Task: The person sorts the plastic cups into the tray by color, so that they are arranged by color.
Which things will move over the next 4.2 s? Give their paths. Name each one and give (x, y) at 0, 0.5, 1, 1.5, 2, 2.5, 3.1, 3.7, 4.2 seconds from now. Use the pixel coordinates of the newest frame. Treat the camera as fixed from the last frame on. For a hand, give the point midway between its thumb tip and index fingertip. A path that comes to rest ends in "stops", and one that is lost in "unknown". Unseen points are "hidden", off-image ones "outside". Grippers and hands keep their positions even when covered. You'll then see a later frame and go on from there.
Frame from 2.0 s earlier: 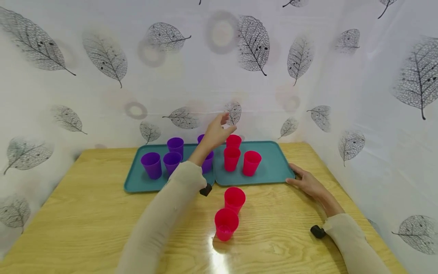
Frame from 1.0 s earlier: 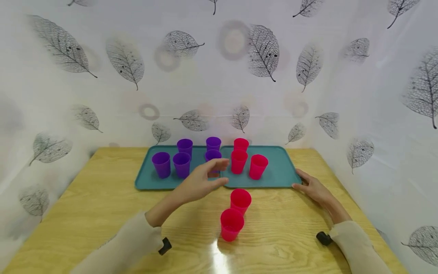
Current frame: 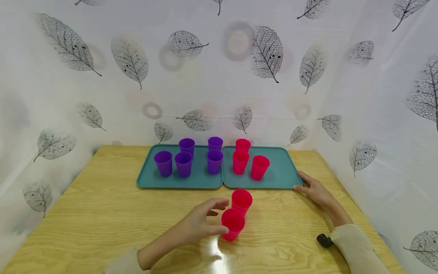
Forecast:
red plastic cup: (233, 225) (233, 224) (233, 223) (226, 221) (216, 190) (217, 172) (228, 159) (239, 160) (242, 167)
left hand: (229, 215) (233, 219) (234, 222) (227, 217) (216, 187) (217, 167) (228, 152) (239, 154) (243, 162)

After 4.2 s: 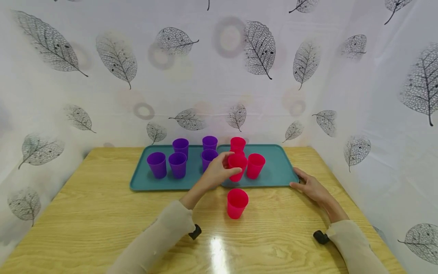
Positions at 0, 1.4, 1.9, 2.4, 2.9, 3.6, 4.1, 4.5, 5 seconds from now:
red plastic cup: (237, 203) (237, 203) (237, 203) (237, 203) (237, 203) (237, 203) (237, 203) (237, 202) (249, 201)
left hand: (238, 161) (232, 167) (230, 170) (224, 176) (224, 189) (227, 200) (233, 200) (239, 200) (251, 197)

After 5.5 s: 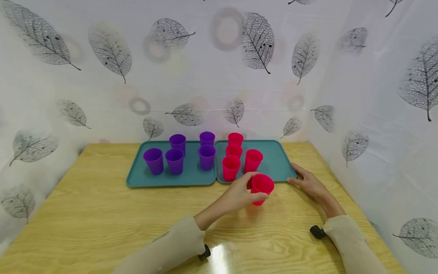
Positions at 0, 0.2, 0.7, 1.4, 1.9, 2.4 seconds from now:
red plastic cup: (261, 189) (263, 184) (274, 170) (281, 162) (280, 164) (279, 166)
left hand: (264, 184) (266, 178) (276, 166) (284, 156) (281, 159) (277, 166)

